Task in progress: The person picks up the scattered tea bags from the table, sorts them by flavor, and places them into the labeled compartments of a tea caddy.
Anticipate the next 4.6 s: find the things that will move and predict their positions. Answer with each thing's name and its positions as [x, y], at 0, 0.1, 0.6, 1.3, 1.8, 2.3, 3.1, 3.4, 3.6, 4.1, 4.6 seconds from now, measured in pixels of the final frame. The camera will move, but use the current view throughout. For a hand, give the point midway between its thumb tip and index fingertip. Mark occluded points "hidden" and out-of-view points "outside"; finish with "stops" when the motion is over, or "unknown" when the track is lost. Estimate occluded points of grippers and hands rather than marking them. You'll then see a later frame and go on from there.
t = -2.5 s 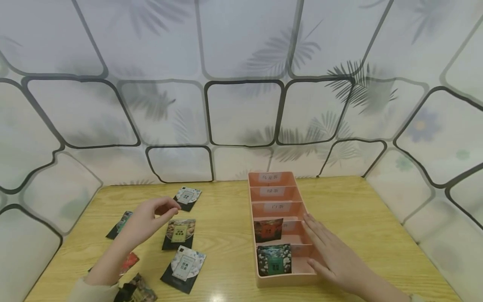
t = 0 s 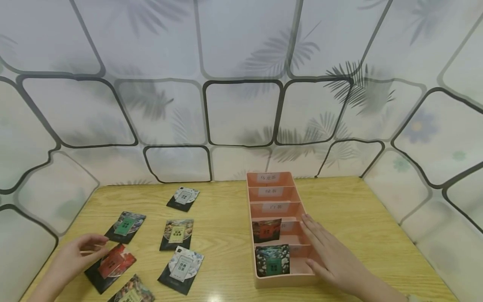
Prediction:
red and black tea bag: [111, 268] [111, 268] [111, 268] [111, 269] [111, 270] [111, 268] [113, 265] [113, 266] [112, 267] [115, 264] [125, 246]
left hand: [111, 243] [112, 246] [117, 249] [123, 249] [122, 253] [121, 254] [122, 248] [123, 246] [122, 245] [127, 241] [132, 230]

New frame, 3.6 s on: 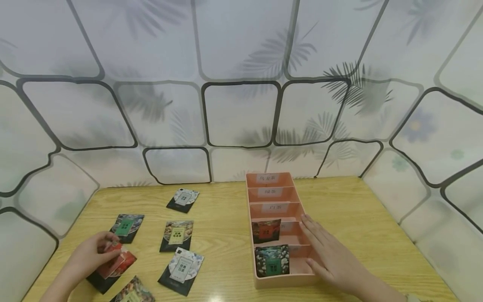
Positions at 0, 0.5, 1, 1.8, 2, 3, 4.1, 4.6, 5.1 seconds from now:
red and black tea bag: [112, 268] [114, 265] [124, 248] [161, 224] [173, 218] [222, 204] [269, 212] [276, 221] [272, 231]
left hand: [123, 247] [127, 243] [132, 232] [164, 212] [175, 207] [223, 193] [270, 199] [275, 209] [271, 216]

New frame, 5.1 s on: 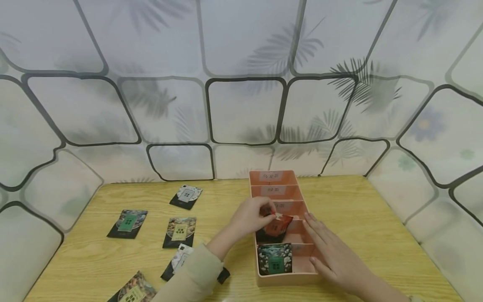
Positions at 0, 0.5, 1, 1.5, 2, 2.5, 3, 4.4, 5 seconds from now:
left hand: [275, 215] [275, 220] [270, 211] [249, 196] [220, 181] [194, 176] [185, 181] [184, 190] [186, 191]

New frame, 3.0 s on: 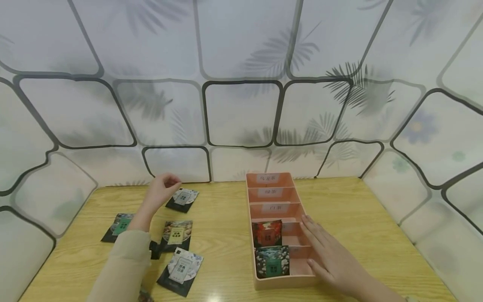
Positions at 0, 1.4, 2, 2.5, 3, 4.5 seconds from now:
white and black tea bag: [183, 200] [184, 200] [183, 199] [179, 196] [175, 195] [211, 181]
left hand: [182, 184] [181, 193] [182, 194] [176, 191] [170, 184] [204, 174]

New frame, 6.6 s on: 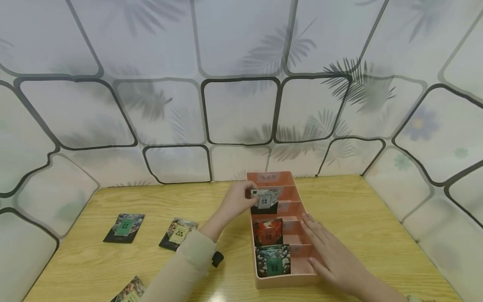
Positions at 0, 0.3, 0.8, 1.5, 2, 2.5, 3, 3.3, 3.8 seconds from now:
left hand: [259, 196] [259, 200] [259, 202] [258, 196] [248, 190] [230, 192] [212, 204] [205, 216] [194, 236]

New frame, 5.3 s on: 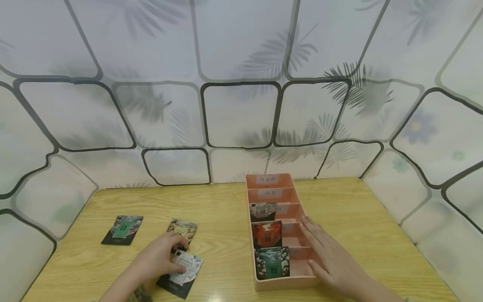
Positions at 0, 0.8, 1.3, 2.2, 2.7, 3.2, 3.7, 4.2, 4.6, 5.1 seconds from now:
white and black tea bag: [180, 273] [182, 271] [183, 270] [203, 243] [221, 219] [246, 199] [276, 199] [270, 199] [266, 201] [263, 208]
left hand: [190, 260] [190, 261] [191, 253] [206, 231] [221, 206] [244, 186] [267, 186] [270, 188] [269, 196] [266, 203]

